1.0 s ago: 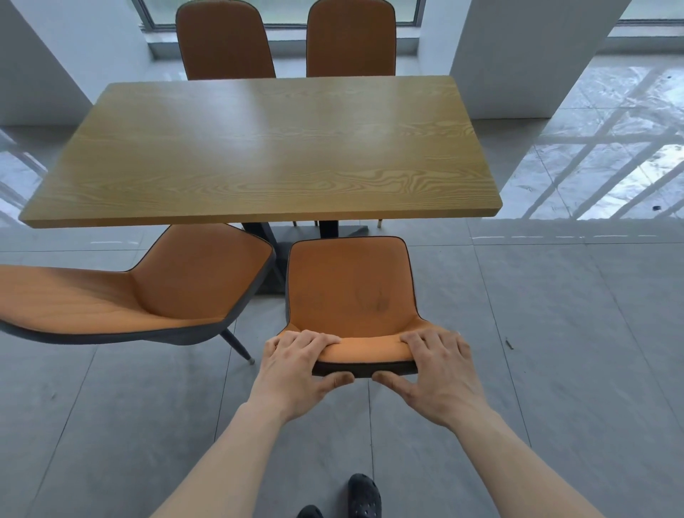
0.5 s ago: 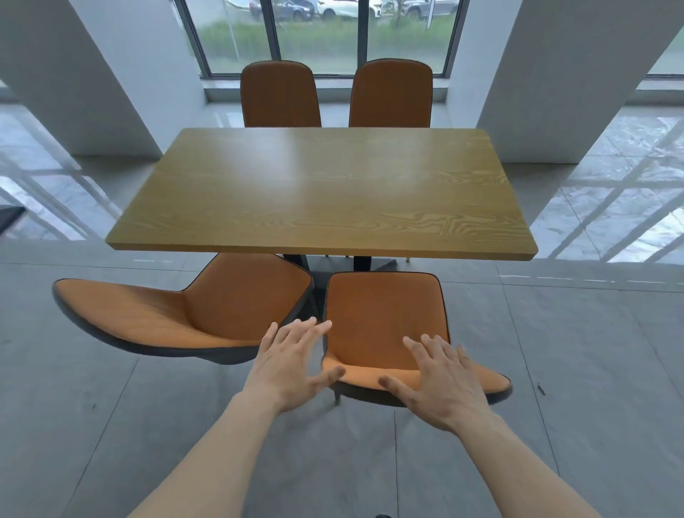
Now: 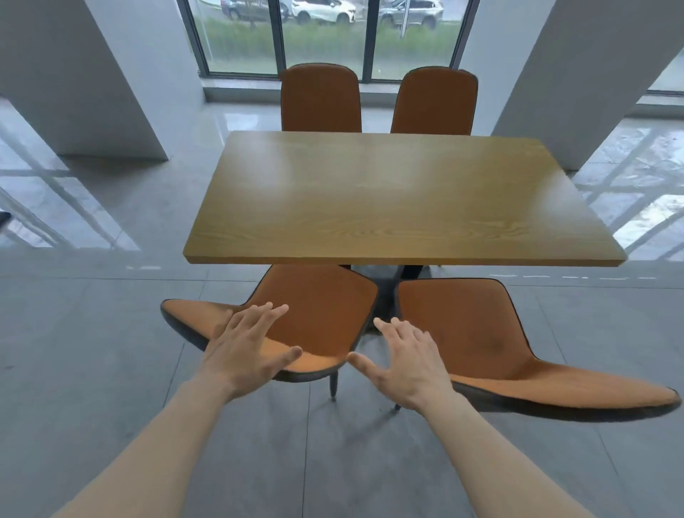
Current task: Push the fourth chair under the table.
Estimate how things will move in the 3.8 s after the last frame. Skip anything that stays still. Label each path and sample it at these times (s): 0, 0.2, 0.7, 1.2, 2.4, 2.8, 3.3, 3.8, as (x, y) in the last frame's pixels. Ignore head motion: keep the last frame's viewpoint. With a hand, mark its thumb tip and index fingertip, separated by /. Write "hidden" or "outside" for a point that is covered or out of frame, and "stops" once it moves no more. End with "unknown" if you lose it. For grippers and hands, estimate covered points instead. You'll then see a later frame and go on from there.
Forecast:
orange padded chair: (294, 323) (294, 323) (291, 323) (295, 326) (313, 355) (315, 353) stops
left hand: (301, 346)/(285, 302) (236, 344)/(231, 300) (209, 346)/(218, 313) (230, 369)/(228, 337) (292, 431)/(271, 397) (296, 422)/(274, 390) stops
right hand: (350, 352)/(377, 315) (269, 360)/(308, 321) (234, 361)/(264, 336) (263, 379)/(281, 351) (316, 433)/(333, 397) (320, 423)/(335, 389) (322, 423)/(336, 388) (318, 424)/(339, 384)

